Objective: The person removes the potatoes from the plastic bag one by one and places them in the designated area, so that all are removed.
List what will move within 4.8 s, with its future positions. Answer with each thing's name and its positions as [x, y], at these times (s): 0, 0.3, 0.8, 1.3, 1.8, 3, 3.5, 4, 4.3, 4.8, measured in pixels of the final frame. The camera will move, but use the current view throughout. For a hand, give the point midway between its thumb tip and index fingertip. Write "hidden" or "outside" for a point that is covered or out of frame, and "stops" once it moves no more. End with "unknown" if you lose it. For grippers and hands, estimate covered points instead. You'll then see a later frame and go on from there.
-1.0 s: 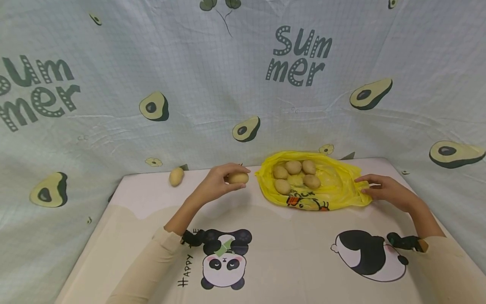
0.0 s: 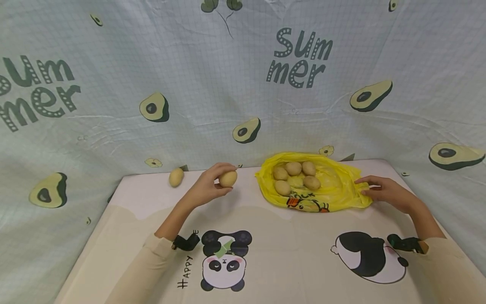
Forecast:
small yellow potato: [229, 178] [225, 178] [220, 177] [212, 172] [204, 172] [198, 171] [195, 169] [193, 172] stops
left hand: [231, 180] [228, 180] [223, 179] [215, 174] [208, 174] [201, 172] [197, 171] [195, 174] stops

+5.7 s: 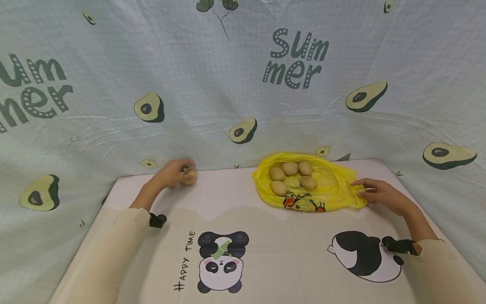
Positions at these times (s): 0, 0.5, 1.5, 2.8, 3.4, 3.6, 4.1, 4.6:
left hand: [191, 172] [206, 174] [242, 183] [275, 184] [281, 183] [282, 184] [284, 185] [283, 190]

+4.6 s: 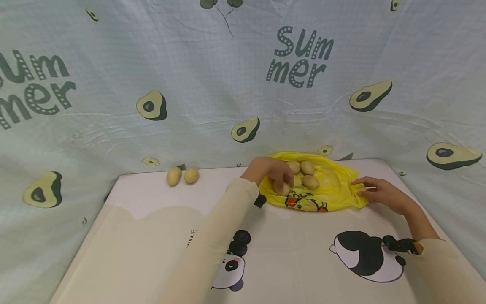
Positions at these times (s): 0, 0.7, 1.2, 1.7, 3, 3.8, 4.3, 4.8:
small yellow potato: [282, 187] [289, 188] [293, 189] [285, 191] [256, 191] [245, 189] [240, 185] [233, 181]
left hand: [285, 189] [289, 190] [296, 194] [288, 198] [260, 197] [250, 193] [245, 188] [238, 184]

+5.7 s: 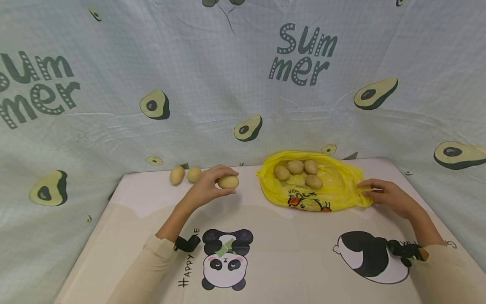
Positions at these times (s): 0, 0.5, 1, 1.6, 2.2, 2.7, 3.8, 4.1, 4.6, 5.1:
small yellow potato: [228, 182] [225, 180] [217, 174] [211, 166] [209, 169] [211, 171] stops
left hand: [234, 184] [231, 183] [222, 176] [214, 169] [214, 171] [213, 173] stops

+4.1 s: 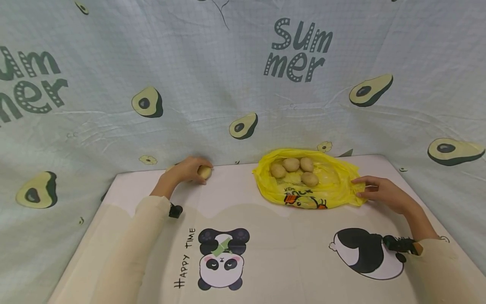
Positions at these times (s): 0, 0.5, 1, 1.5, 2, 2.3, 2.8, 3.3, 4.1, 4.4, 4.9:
left hand: [206, 176] [207, 176] [207, 175] [226, 174] [247, 177] [255, 175] [274, 172] [282, 170] stops

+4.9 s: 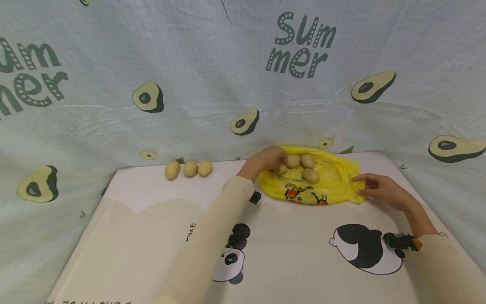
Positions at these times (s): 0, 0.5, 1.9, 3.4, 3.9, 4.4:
small yellow potato: [280, 168] [279, 168] [289, 169] [256, 159] [246, 161] [236, 164]
left hand: [281, 168] [280, 168] [295, 169] [263, 162] [253, 165] [242, 168]

